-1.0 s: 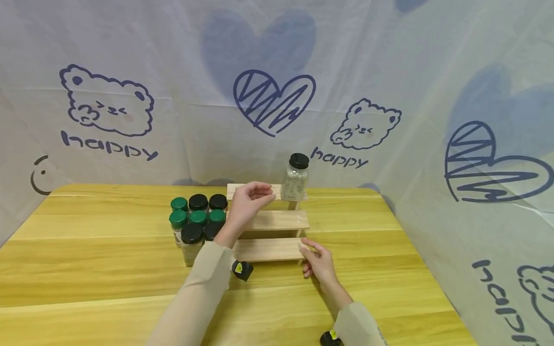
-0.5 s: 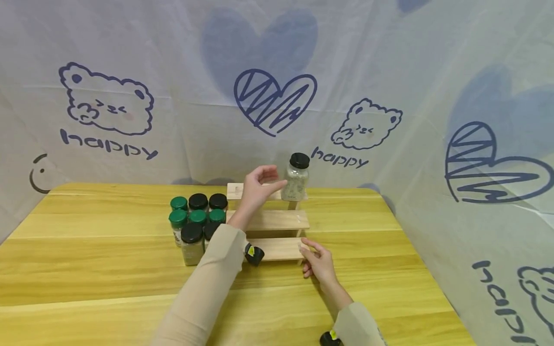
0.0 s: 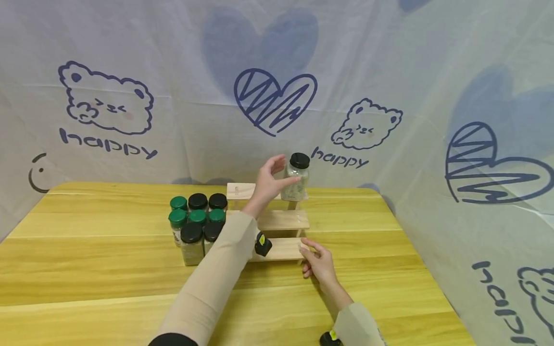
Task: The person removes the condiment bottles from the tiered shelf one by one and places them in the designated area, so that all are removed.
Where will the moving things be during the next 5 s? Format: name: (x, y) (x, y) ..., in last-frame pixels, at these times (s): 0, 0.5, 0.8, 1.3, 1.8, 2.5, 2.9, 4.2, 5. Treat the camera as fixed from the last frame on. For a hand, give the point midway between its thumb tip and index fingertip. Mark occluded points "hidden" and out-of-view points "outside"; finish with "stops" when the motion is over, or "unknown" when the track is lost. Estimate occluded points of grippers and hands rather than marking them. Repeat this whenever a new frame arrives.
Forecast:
clear spice jar with black lid: (296, 177) (296, 177) (296, 177) (295, 178) (292, 181) (286, 186) (279, 195) (264, 219) (250, 236)
left hand: (289, 166) (291, 167) (292, 168) (292, 170) (289, 172) (282, 176) (276, 182) (259, 207) (246, 227)

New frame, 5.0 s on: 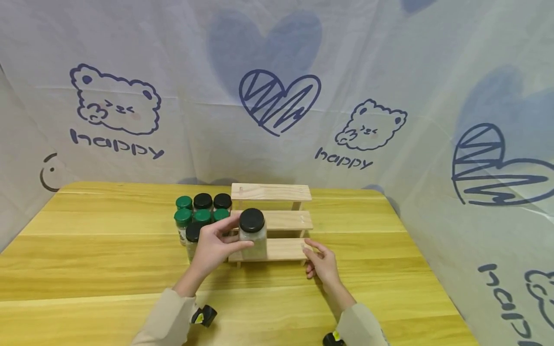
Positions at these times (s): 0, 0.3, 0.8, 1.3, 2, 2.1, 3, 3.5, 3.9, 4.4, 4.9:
clear spice jar with black lid: (254, 235) (247, 242) (232, 254) (213, 263) (184, 268) (181, 268) (169, 246) (172, 243) stops
left hand: (250, 226) (242, 234) (227, 245) (208, 253) (182, 259) (177, 258) (166, 238) (172, 234) (173, 233) (173, 231) (169, 230)

